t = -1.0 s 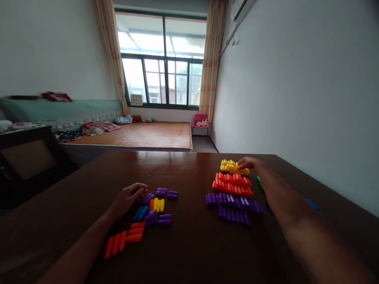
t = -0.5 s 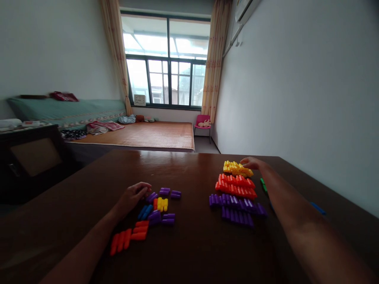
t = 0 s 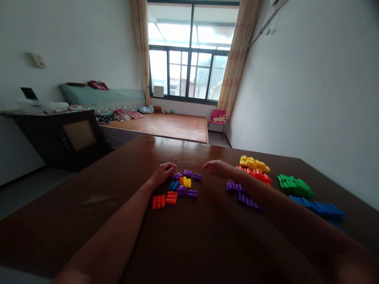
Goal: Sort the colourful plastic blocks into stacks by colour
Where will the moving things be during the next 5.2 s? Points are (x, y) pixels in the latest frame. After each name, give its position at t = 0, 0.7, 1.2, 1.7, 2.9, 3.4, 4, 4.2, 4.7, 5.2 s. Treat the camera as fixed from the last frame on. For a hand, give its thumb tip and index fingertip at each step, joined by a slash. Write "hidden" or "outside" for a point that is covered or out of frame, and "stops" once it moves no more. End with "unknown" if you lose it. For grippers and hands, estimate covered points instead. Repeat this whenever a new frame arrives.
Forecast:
yellow block: (187, 182) (202, 187) (211, 182) (249, 158) hidden hidden hidden hidden hidden hidden
purple block: (197, 177) (197, 177) (197, 177) (197, 177) (241, 177) (254, 197) hidden hidden hidden hidden
purple block: (192, 194) (192, 194) (192, 194) (192, 194) (192, 194) (192, 194) (192, 194) (200, 201) (261, 195) hidden
right hand: (211, 171)/(204, 169) (207, 192)/(200, 183) (216, 187)/(208, 179) (251, 161)/(249, 157) (241, 184)/(238, 173) (255, 203)/(252, 195) (195, 200)/(191, 193) (198, 209)/(195, 198) (257, 196)/(259, 189) (245, 182)/(245, 183)

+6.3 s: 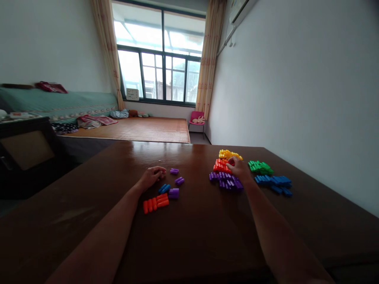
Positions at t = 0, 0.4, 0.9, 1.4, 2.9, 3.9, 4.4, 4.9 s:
orange four-tube block: (150, 205) (150, 205) (150, 205) (150, 205) (150, 205) (216, 161) (220, 162) hidden
purple block: (174, 193) (174, 193) (174, 193) (174, 193) (174, 193) (174, 193) (177, 193) (181, 192)
left hand: (165, 173)/(166, 172) (164, 173)/(165, 172) (153, 162)/(154, 163) (156, 165)/(157, 166) (162, 180)/(164, 178) (216, 161)/(212, 161) (223, 156)/(217, 158) (181, 195)/(186, 189)
right hand: (225, 165)/(227, 164) (214, 166)/(214, 166) (174, 205)/(168, 205) (169, 208)/(159, 204) (174, 214)/(167, 213) (248, 158)/(242, 161) (247, 159)/(242, 162) (233, 166)/(230, 167)

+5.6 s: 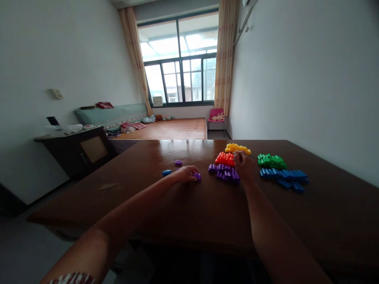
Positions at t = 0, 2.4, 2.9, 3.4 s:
purple block: (178, 163) (181, 169) (214, 171) hidden
left hand: (197, 180)/(199, 174) (180, 172)/(186, 171) (215, 176)/(220, 171) (171, 176)/(174, 172)
right hand: (237, 153)/(236, 156) (233, 154)/(233, 157) (232, 154)/(232, 157) (224, 158)/(225, 160)

